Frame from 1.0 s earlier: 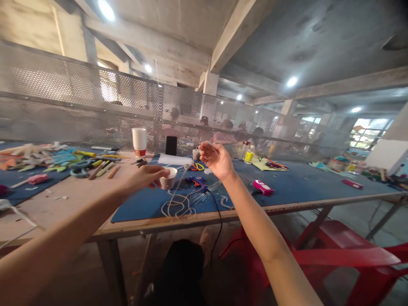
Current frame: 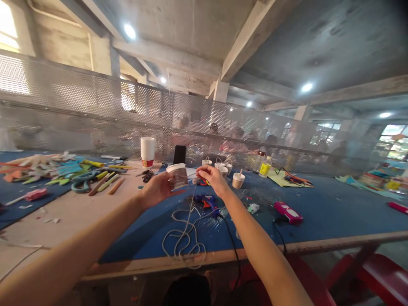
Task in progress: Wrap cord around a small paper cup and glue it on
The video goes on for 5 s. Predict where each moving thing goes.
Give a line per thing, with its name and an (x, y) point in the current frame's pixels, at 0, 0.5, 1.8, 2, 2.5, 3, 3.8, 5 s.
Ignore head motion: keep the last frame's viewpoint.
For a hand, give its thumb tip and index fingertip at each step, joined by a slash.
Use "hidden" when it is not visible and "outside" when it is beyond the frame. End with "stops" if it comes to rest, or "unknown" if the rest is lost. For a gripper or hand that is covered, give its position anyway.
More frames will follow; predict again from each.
small cord-wrapped paper cup: (178, 176) (183, 184) (179, 183) (178, 185) (186, 184) (192, 185) (189, 185) (185, 190)
left hand: (175, 176)/(184, 170) (179, 180)/(189, 179) (172, 178)/(184, 176) (172, 179)/(186, 178) (179, 179)/(189, 180) (178, 177)/(178, 172) (183, 185)/(181, 186) (183, 204)/(188, 194)
right hand: (198, 171)/(198, 171) (196, 177)/(196, 179) (187, 183)/(189, 184) (193, 175)/(191, 178) (196, 175)/(194, 175) (197, 175)/(197, 177) (195, 178)/(194, 179) (190, 181)/(190, 183)

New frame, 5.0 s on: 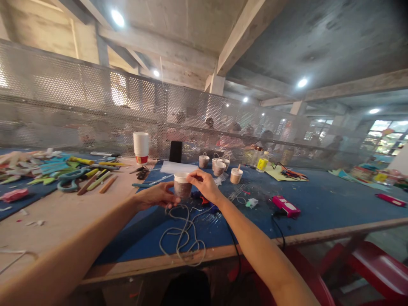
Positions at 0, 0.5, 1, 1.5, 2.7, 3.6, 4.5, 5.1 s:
small cord-wrapped paper cup: (182, 186) (176, 171) (174, 169) (176, 170) (181, 177) (180, 185) (180, 193) (179, 194)
left hand: (180, 201)/(186, 191) (178, 184)/(175, 180) (179, 181)/(176, 175) (183, 183)/(180, 176) (184, 186)/(184, 175) unknown
right hand: (187, 177)/(187, 180) (192, 173)/(191, 171) (179, 182)/(180, 182) (182, 179)/(183, 180) (195, 172)/(195, 170) (188, 176)/(187, 177) (185, 181)/(183, 182) (184, 183)/(183, 183)

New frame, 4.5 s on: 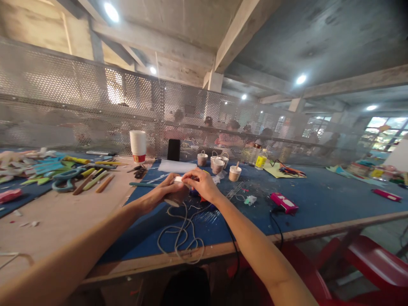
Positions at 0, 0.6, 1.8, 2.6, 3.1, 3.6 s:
small cord-wrapped paper cup: (177, 191) (177, 192) (166, 176) hidden hidden (169, 179)
blue hot glue gun: (198, 196) (198, 196) (202, 197) (213, 152) (215, 154) (207, 165)
left hand: (184, 184)/(183, 181) (182, 182)/(181, 185) (162, 167)/(169, 164) unknown
right hand: (183, 180)/(181, 181) (182, 181)/(181, 182) (197, 193)/(208, 195) (216, 158)/(220, 159) (212, 159)/(215, 159) (202, 167)/(200, 165)

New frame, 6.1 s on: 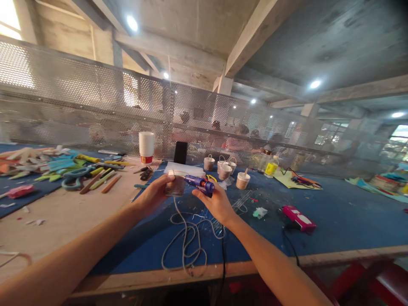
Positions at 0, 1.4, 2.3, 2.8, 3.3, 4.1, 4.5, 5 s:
blue hot glue gun: (201, 184) (204, 183) (202, 185) (202, 185) (204, 183) (210, 186) (207, 192) (206, 200)
right hand: (194, 191)/(196, 187) (195, 190)/(197, 184) (194, 192)/(196, 186) (195, 191)/(196, 187) (196, 189)/(197, 187) (203, 191)/(206, 191) (205, 187)/(209, 195) (203, 195)/(215, 200)

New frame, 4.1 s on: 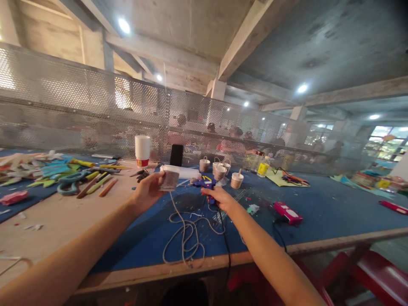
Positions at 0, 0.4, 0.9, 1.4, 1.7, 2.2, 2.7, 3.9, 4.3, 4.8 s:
small cord-wrapped paper cup: (169, 178) (171, 179) (173, 182) (180, 196) (181, 198) (178, 191) (176, 187) stops
blue hot glue gun: (207, 185) (204, 190) (203, 198) (195, 202) stops
left hand: (164, 175)/(169, 173) (167, 176)/(171, 174) (170, 178)/(174, 177) (178, 189)/(187, 185) (180, 193)/(189, 186) (176, 185)/(183, 186) (174, 182)/(181, 183) stops
right hand: (200, 191)/(203, 191) (201, 187)/(205, 194) (199, 195)/(211, 200) (188, 178)/(179, 173) (182, 184)/(178, 185) (189, 180)/(188, 181) (187, 184)/(188, 187) stops

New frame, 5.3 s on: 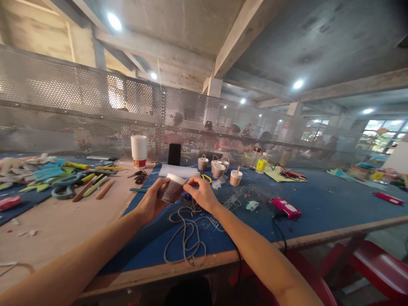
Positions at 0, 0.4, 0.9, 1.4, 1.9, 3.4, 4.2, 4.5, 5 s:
small cord-wrapped paper cup: (173, 188) (176, 187) (176, 187) (177, 187) (176, 188) (178, 186) (176, 186) (175, 188) (181, 193)
left hand: (171, 181)/(178, 181) (174, 181)/(182, 180) (175, 181)/(183, 181) (175, 182)/(185, 184) (174, 181)/(183, 185) (175, 183)/(183, 183) (176, 184)/(182, 183) (175, 184)/(180, 184) (180, 189)/(187, 189)
right hand: (184, 186)/(187, 189) (187, 183)/(189, 186) (187, 183)/(188, 186) (187, 184)/(189, 186) (186, 185)/(187, 187) (187, 184)/(187, 185) (185, 187)/(186, 185) (185, 192)/(188, 186) (194, 179)/(192, 179)

